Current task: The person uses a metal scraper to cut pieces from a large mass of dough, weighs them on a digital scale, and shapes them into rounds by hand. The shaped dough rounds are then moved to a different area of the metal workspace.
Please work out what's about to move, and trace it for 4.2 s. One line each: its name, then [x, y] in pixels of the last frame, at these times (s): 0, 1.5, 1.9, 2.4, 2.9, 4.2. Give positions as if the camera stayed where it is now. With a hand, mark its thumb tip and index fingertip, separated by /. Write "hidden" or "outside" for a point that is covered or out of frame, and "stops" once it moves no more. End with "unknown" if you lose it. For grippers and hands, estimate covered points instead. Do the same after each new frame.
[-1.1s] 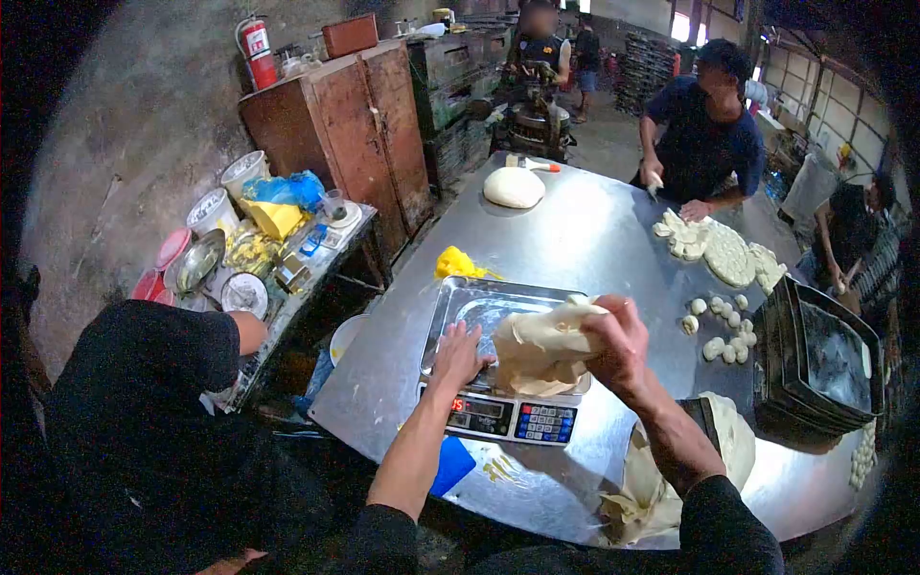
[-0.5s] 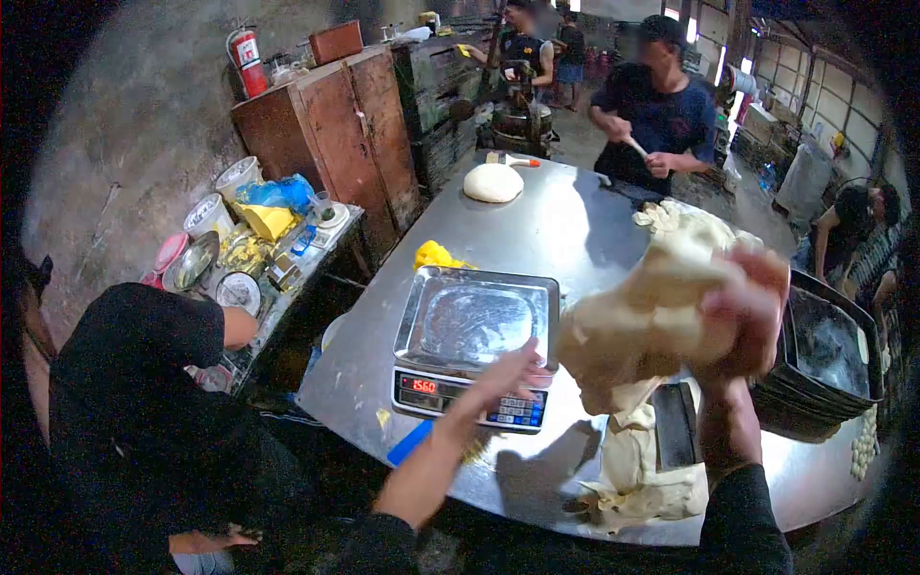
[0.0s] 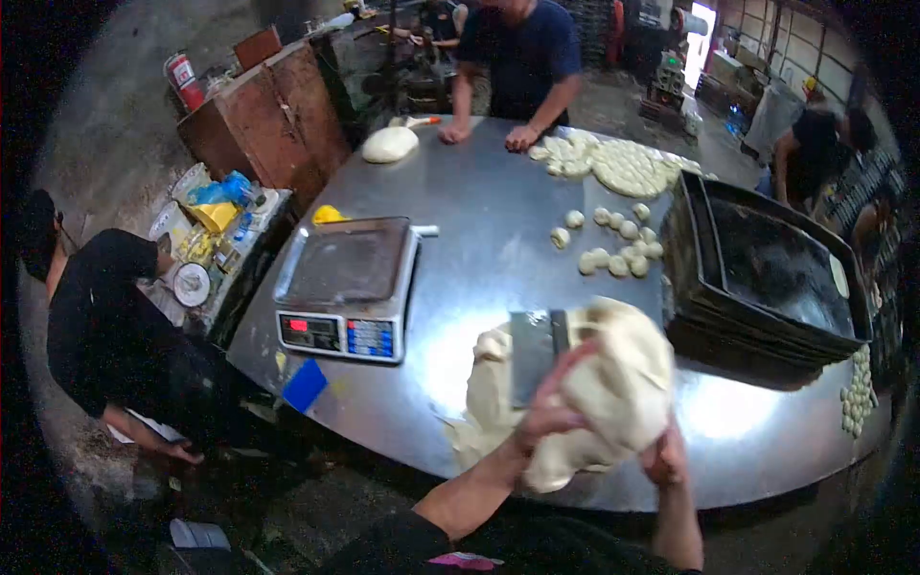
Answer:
portion of pale dough: [604, 391] [751, 419] [715, 452] [783, 425] [743, 433] [640, 484]
left hand: [584, 422]/[594, 342] [767, 448]/[766, 420] [730, 371]/[724, 344] [785, 435]/[785, 414] [735, 396]/[734, 371] [606, 498]/[619, 452]
right hand: [669, 437]/[664, 387] [772, 434]/[775, 422] [770, 458]/[763, 464] [794, 424]/[796, 409] [775, 448]/[772, 445] [696, 443]/[651, 441]

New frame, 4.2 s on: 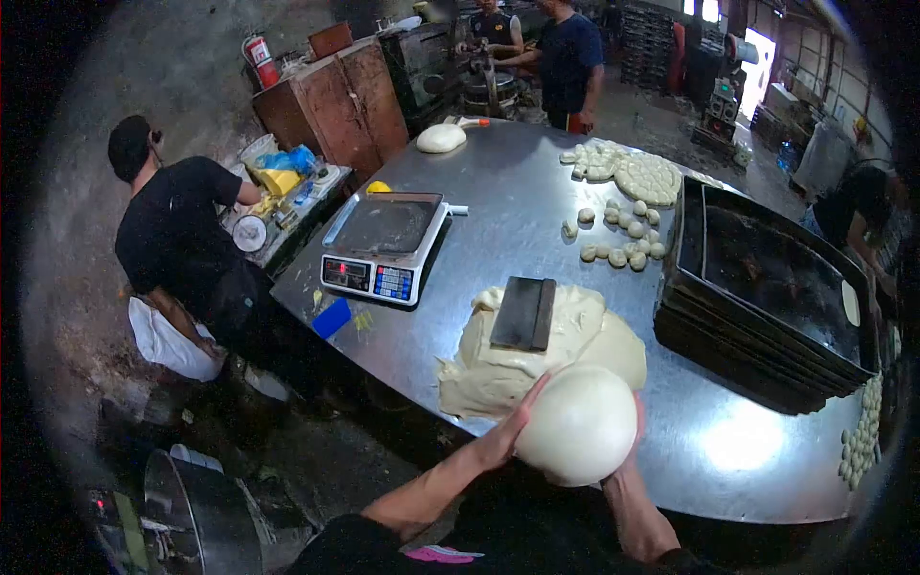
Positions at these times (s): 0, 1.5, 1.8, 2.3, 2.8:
portion of pale dough: [578, 424] [682, 434] [678, 448] [678, 444] [575, 178]
left hand: [526, 401]/[556, 379] [707, 442]/[715, 419] [696, 466]/[708, 436] [696, 417]/[677, 408] [546, 152]/[538, 143]
right hand: [638, 396]/[594, 384] [674, 414]/[686, 387] [668, 436]/[682, 407] [696, 433]/[689, 431] [587, 137]/[598, 111]

